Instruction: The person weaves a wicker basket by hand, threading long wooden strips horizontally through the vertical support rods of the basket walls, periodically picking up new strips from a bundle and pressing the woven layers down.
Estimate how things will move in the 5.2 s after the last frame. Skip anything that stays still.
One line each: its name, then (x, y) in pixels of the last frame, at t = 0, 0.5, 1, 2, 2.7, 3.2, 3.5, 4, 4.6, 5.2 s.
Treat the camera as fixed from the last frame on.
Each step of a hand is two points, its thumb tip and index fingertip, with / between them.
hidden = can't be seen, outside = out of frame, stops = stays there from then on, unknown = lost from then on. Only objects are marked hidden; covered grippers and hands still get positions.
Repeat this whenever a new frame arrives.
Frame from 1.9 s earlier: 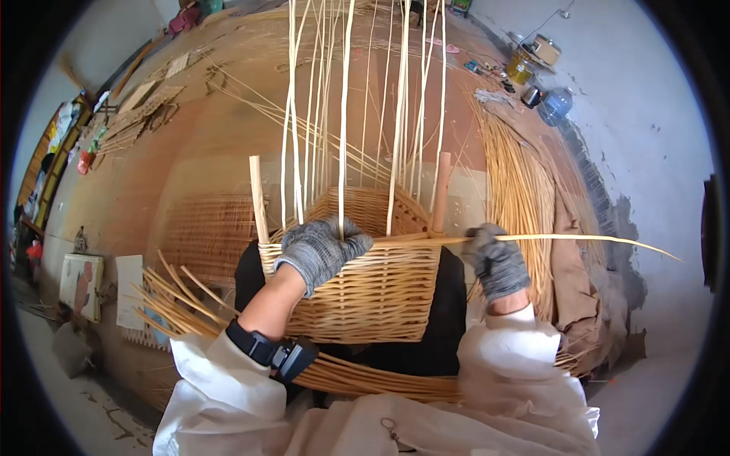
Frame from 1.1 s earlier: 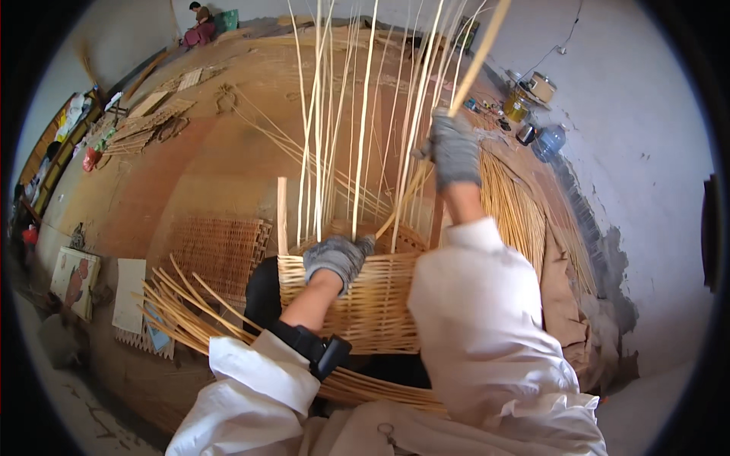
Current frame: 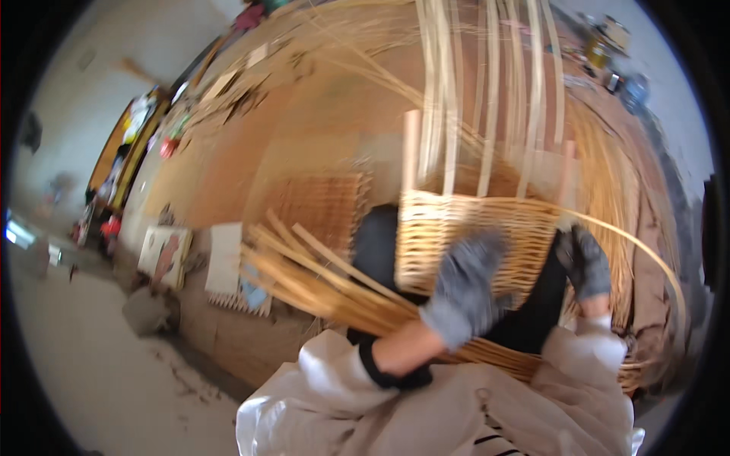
bundle of wicker strips: (376, 310) (341, 312) (374, 315) (431, 332) stops
long wicker strip: hidden hidden (336, 336) (556, 224) (614, 192) (536, 86) (620, 180) (617, 202) (614, 186) (622, 189)
left hand: (513, 289)/(503, 240) (321, 303)/(316, 303) (326, 322)/(316, 296) (403, 209)/(402, 203) (476, 214)/(462, 205) (468, 194)/(450, 205) (475, 205)/(444, 197) (520, 181)/(496, 186) (532, 202)/(507, 193) (503, 220)/(488, 181)
right hand: (586, 230)/(572, 231) (407, 346)/(407, 328) (454, 353)/(448, 341) (561, 232)/(558, 225) (549, 201)/(547, 195) (518, 94)/(517, 89) (566, 184)/(556, 184) (600, 189)/(601, 195) (593, 179)/(590, 182) (562, 209)/(565, 197)

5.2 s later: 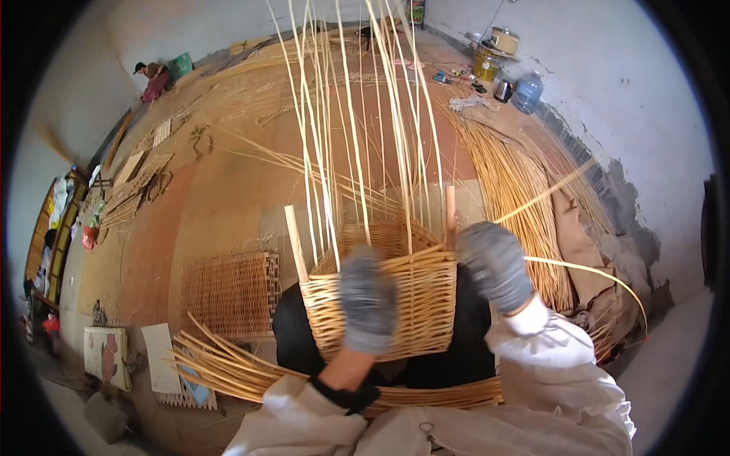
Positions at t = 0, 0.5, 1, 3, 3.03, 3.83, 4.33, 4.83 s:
wicker basket: (386, 294) (405, 306) (393, 298) (393, 298) (393, 298) (393, 298) (399, 293) (392, 299)
bundle of wicker strips: (382, 397) (382, 397) (307, 384) (334, 397) (333, 399) (381, 390) stops
long wicker strip: (519, 210) (514, 224) stops
long wicker strip: hidden hidden hidden (334, 420) (333, 420) (478, 338) (514, 238) (499, 228)
left hand: (402, 278)/(377, 246) (380, 259)/(370, 258) (300, 418)/(299, 410) (234, 401)/(239, 384) (233, 399)/(239, 382) (326, 365)/(340, 355) (354, 286)/(350, 266) (342, 270)/(340, 260)
right hand: (460, 249)/(461, 236) (424, 276)/(437, 265) (367, 396)/(362, 371) (371, 419)/(363, 413) (371, 421)/(363, 415) (436, 384)/(441, 332) (528, 230)/(525, 230) (495, 224)/(486, 227)

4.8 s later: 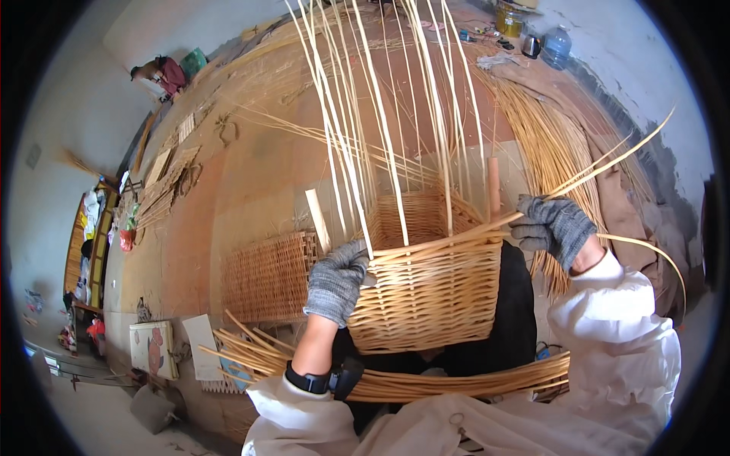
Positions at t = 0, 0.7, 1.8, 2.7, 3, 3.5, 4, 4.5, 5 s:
bundle of wicker strips: (388, 385) (388, 385) (388, 385) (339, 382) (359, 381) (427, 381) stops
long wicker strip: (536, 205) (568, 194) (563, 148) (525, 208) stops
long wicker strip: hidden hidden hidden (334, 388) (309, 325) (482, 304) (504, 227) (497, 222) (531, 201)
left hand: (366, 256)/(365, 245) (437, 245)/(424, 244) (448, 223)/(405, 236) (283, 370)/(290, 360) (203, 318)/(203, 304) (361, 325)/(362, 310) (345, 279)/(336, 262) (337, 281)/(331, 268) (408, 249)/(397, 246)
right hand: (532, 202)/(522, 204) (554, 199)/(552, 192) (535, 153)/(530, 168) (401, 439)/(378, 433) (386, 412)/(380, 367) (516, 320)/(499, 306) (472, 237)/(465, 232) (453, 234)/(449, 223) (510, 210)/(504, 212)

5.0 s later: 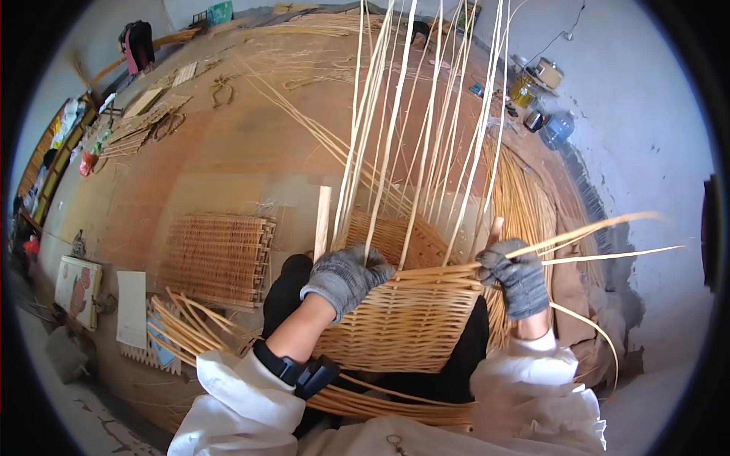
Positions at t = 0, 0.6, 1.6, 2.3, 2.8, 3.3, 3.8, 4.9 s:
wicker basket: (394, 308) (381, 308) (380, 307) (369, 301) (367, 301) (365, 299) (375, 305) (413, 302)
long wicker strip: (519, 253) (478, 142) (550, 265) (562, 255) (559, 260) (534, 361) hidden (523, 180)
left hand: (389, 269)/(375, 264) (373, 254)/(349, 262) (445, 275)/(431, 268) (469, 304)/(453, 264) (463, 246)/(446, 248) (468, 255)/(447, 256) (475, 288)/(463, 257) (483, 209)/(476, 198)
right hand: (500, 256)/(492, 257) (461, 152)/(466, 135) (538, 259)/(537, 259) (542, 247)/(536, 254) (530, 251)/(518, 251) (548, 331)/(527, 321) (468, 249)/(472, 249) (449, 242)/(466, 228)

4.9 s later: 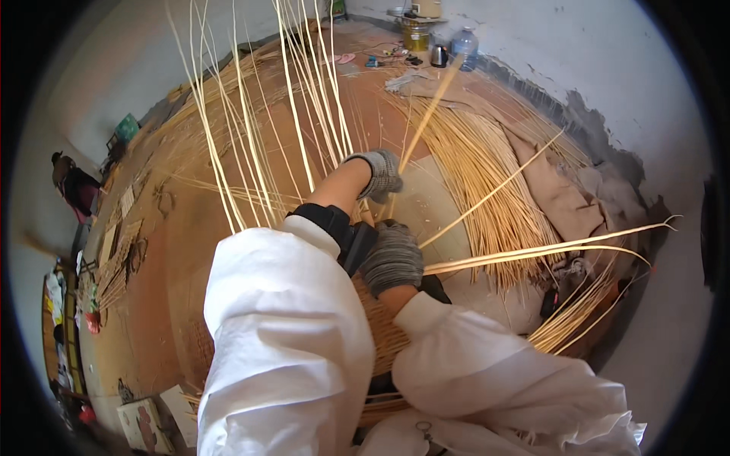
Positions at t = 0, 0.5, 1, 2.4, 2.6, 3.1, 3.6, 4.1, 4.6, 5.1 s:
wicker basket: (376, 302) (359, 319) (304, 321) (376, 294) (372, 295) (324, 311) (324, 314) (333, 303) (331, 305) (340, 316)
long wicker strip: hidden (319, 396) (341, 381) (349, 375) (357, 371) (295, 358) (359, 243) (362, 369) (367, 357) (385, 359)
left hand: (390, 189)/(383, 181) (264, 397)/(263, 384) (309, 381)/(313, 368) (335, 294)/(347, 274) (328, 295)/(340, 280) (251, 266)/(298, 275) (265, 276)/(289, 270) (293, 338)/(292, 299) (295, 338)/(288, 290) (293, 333)/(290, 305)
right hand: (370, 239)/(380, 217) (411, 290)/(410, 265) (340, 384)/(341, 359) (301, 362)/(282, 353) (324, 368)/(307, 355) (307, 437)/(268, 410) (349, 237)/(340, 258) (327, 331)/(302, 315) (304, 324)/(300, 312) (310, 328)/(297, 310)

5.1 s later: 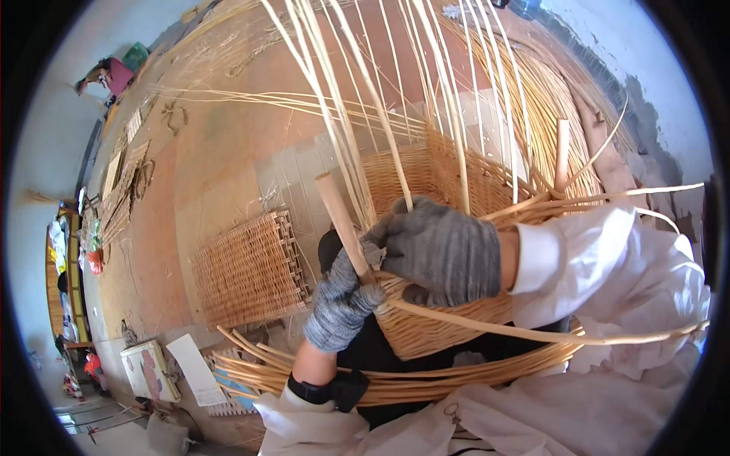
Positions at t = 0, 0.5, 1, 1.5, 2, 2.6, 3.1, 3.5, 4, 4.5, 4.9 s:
wicker basket: (451, 268) (450, 270) (425, 270) (428, 277) (439, 290) (431, 279) (458, 270) (449, 264) (449, 267) (459, 269) (447, 282)
long wicker strip: (525, 334) (568, 219) (315, 79) (479, 106) (559, 153) (563, 147) (598, 102) (603, 134) (596, 141) (624, 152) (615, 212)
left hand: (387, 295)/(371, 247) (393, 293)/(382, 268) (378, 245)/(374, 249) (389, 241)/(385, 237) (382, 217)/(361, 192) (378, 208)/(369, 208) (469, 212)/(446, 210) (444, 206)/(421, 209) (450, 198)/(421, 203) (476, 176)/(422, 180) (519, 249)/(497, 214)
right hand: (404, 284)/(384, 256) (532, 229)/(537, 220) (309, 109)/(295, 88) (455, 110)/(443, 106) (555, 154)/(507, 183) (509, 151)/(500, 182) (573, 123)/(568, 122) (578, 127)/(575, 99) (573, 148)/(569, 151) (593, 173)/(584, 175) (539, 238)/(543, 212)

